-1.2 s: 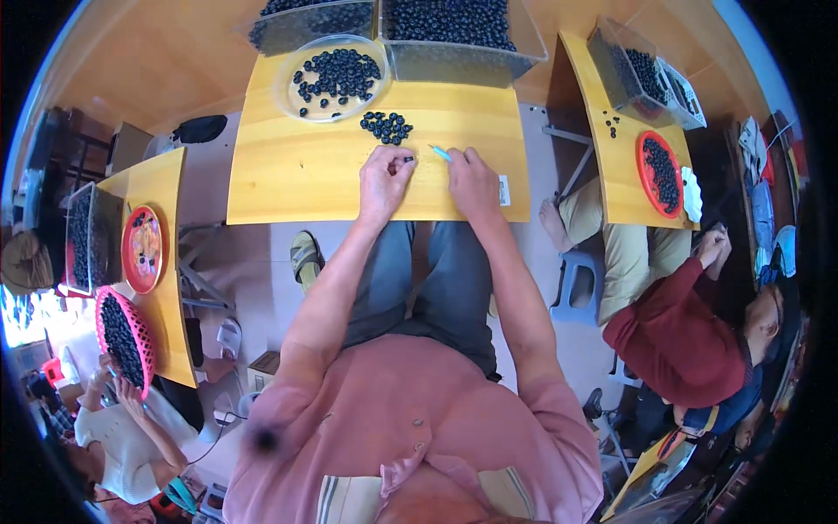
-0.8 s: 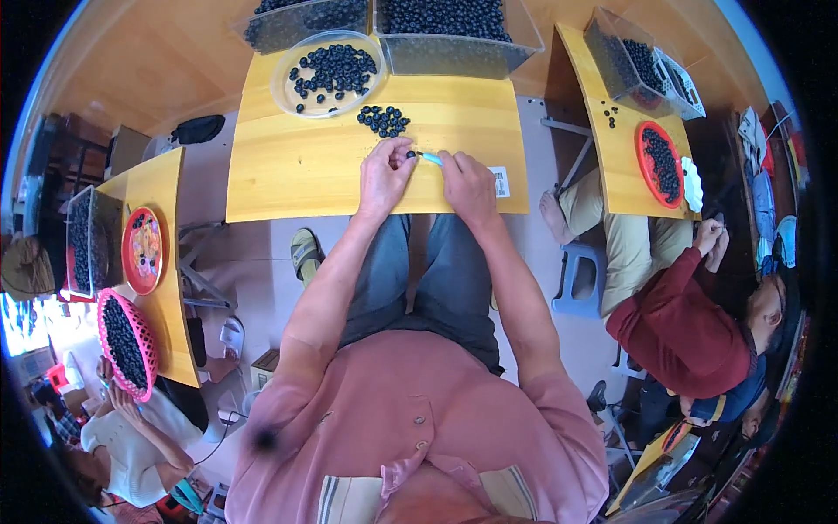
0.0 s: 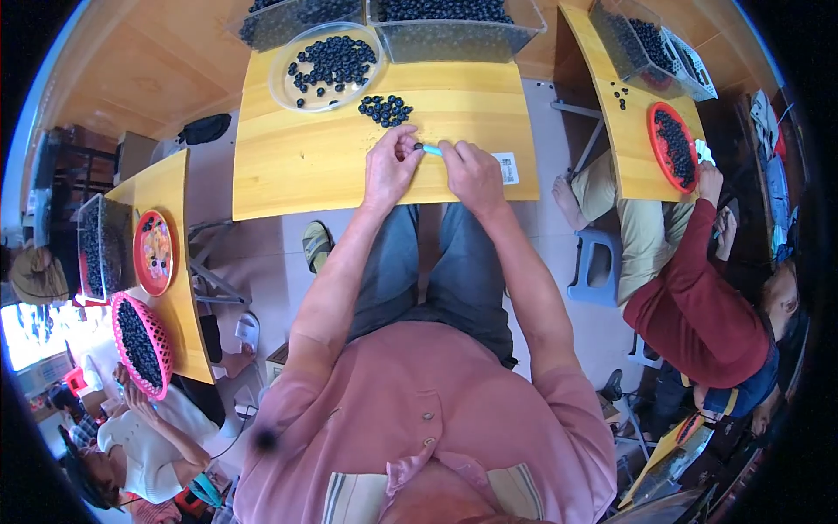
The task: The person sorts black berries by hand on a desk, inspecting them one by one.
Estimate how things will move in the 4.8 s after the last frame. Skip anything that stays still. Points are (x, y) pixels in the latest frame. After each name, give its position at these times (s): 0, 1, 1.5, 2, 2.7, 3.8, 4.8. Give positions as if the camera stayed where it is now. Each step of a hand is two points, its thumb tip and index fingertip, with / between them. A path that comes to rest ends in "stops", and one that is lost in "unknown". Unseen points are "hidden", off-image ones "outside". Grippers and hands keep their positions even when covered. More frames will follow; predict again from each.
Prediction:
black berry: (418, 147) (401, 131) hidden hidden hidden hidden hidden
left hand: (421, 151)/(414, 130) (404, 133)/(401, 124) (361, 114)/(354, 100) (365, 116)/(355, 109) (411, 140)/(408, 132) (423, 148)/(417, 130) (347, 76)/(340, 69)

